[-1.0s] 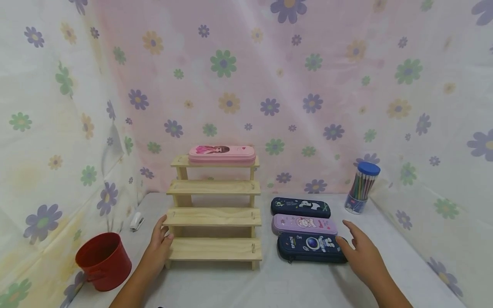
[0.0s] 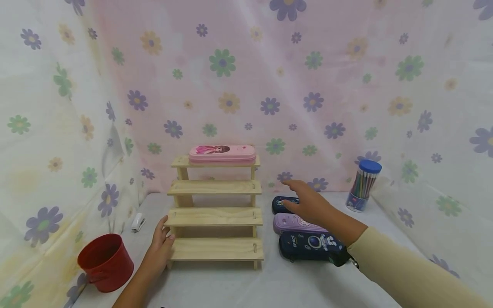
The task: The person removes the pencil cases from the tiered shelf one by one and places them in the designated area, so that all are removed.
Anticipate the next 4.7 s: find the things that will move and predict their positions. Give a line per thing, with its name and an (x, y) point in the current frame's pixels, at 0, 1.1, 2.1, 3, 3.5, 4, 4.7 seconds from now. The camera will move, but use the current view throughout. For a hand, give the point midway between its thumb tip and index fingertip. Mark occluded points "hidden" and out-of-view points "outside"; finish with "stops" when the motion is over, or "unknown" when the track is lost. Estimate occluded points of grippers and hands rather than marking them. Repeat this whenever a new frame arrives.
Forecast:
pink pencil case with a cartoon girl: (222, 153) (222, 153) (222, 153) (225, 154) (230, 160) (236, 166) (245, 186)
right hand: (287, 193) (252, 153) (249, 151) (251, 155) (258, 160) (264, 168) (275, 190)

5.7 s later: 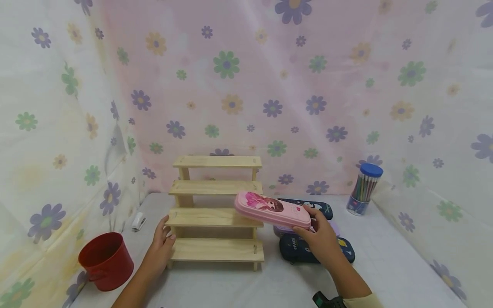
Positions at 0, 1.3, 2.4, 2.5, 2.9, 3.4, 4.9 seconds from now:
pink pencil case with a cartoon girl: (273, 210) (294, 230) (309, 246) (309, 248) (311, 256) (314, 264) (317, 276)
right hand: (303, 215) (324, 237) (339, 252) (340, 253) (342, 259) (345, 265) (348, 281)

